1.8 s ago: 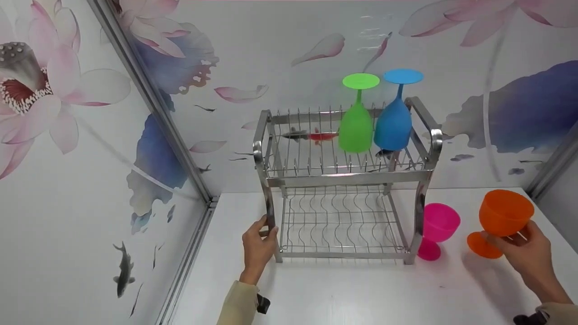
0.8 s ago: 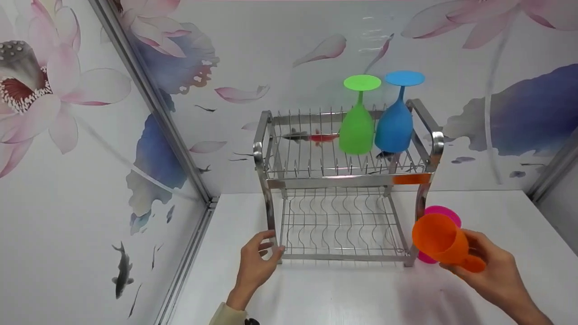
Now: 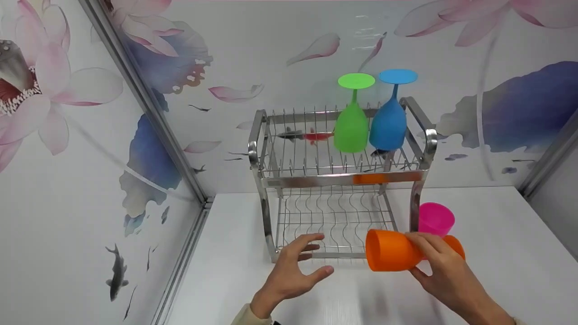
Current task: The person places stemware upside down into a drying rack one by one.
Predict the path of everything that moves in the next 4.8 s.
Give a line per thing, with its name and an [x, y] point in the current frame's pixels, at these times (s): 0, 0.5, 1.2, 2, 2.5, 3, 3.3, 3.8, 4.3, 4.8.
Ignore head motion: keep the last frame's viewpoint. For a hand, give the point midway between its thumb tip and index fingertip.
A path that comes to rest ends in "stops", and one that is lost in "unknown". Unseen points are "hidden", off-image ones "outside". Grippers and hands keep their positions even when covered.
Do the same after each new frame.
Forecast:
orange plastic goblet: [404, 250] [389, 253] [384, 253] [374, 246] [378, 247] [380, 242] [381, 229] [373, 201] [356, 159] [329, 119]
left hand: [332, 249] [357, 250] [365, 250] [352, 246] [356, 248] [343, 238] [309, 223] [272, 215] [275, 218] [275, 218]
right hand: [408, 255] [393, 256] [387, 255] [382, 255] [387, 241] [389, 234] [391, 221] [376, 197] [356, 159] [329, 115]

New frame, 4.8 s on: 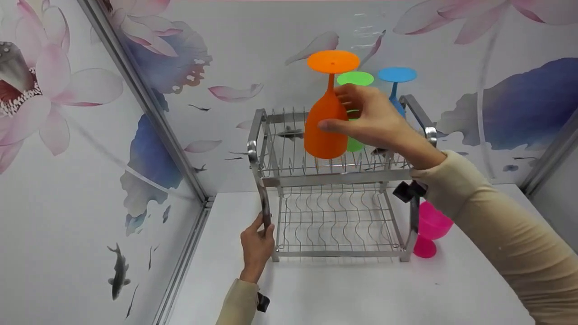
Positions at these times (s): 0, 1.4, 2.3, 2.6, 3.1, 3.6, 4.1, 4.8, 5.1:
orange plastic goblet: [327, 117] [313, 120] stops
right hand: [328, 114] [312, 118] [313, 119] [316, 116] [343, 120] [392, 135] [452, 167] [471, 215] [464, 228]

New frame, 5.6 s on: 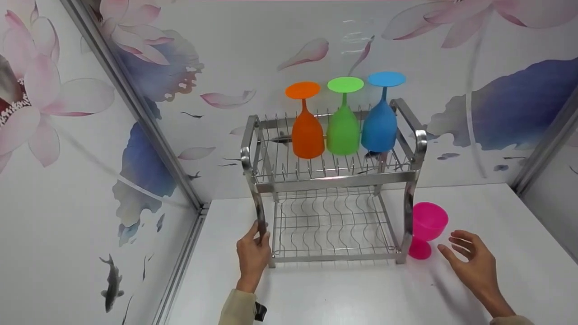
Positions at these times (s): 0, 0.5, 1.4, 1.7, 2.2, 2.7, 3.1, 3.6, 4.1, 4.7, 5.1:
pink plastic goblet: [427, 227] [428, 228] [428, 227] [430, 226] [440, 224] [447, 228] [437, 236] [407, 245] [384, 247] [371, 249] [366, 248]
left hand: [273, 227] [274, 227] [274, 228] [273, 227] [273, 228] [272, 227] [270, 227] [274, 229] [310, 239] [341, 245] [347, 247]
right hand: [447, 238] [434, 233] [426, 230] [428, 227] [438, 226] [444, 229] [435, 237] [410, 247] [388, 251] [372, 251] [366, 251]

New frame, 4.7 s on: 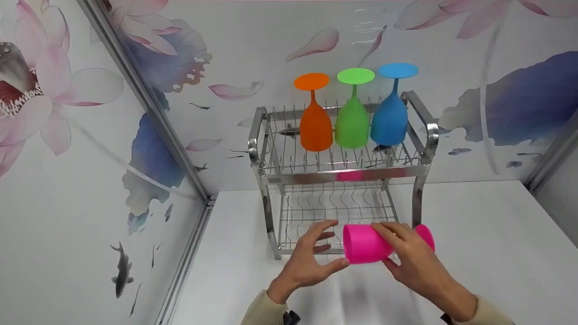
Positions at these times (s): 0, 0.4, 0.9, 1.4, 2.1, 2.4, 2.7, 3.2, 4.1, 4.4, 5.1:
pink plastic goblet: [378, 243] [374, 242] [372, 243] [365, 239] [368, 240] [371, 243] [374, 244] [375, 242] [366, 219] [355, 205] [309, 145]
left hand: [348, 239] [354, 240] [353, 240] [344, 238] [346, 240] [349, 242] [351, 243] [347, 237] [274, 217] stops
right hand: [379, 245] [373, 246] [373, 246] [376, 259] [381, 244] [383, 239] [384, 239] [385, 235] [373, 213] [360, 199] [311, 141]

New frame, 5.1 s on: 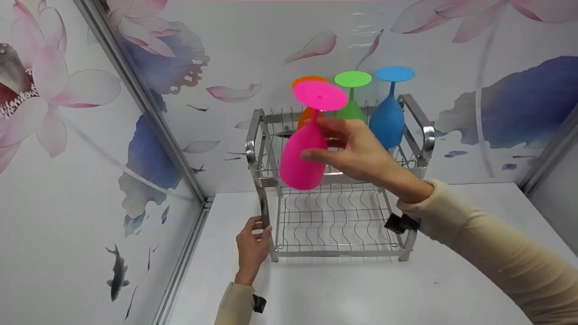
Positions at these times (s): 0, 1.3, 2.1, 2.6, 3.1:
pink plastic goblet: [306, 147] [270, 122] [271, 125] stops
right hand: [309, 144] [270, 117] [271, 120] [272, 122] [277, 115]

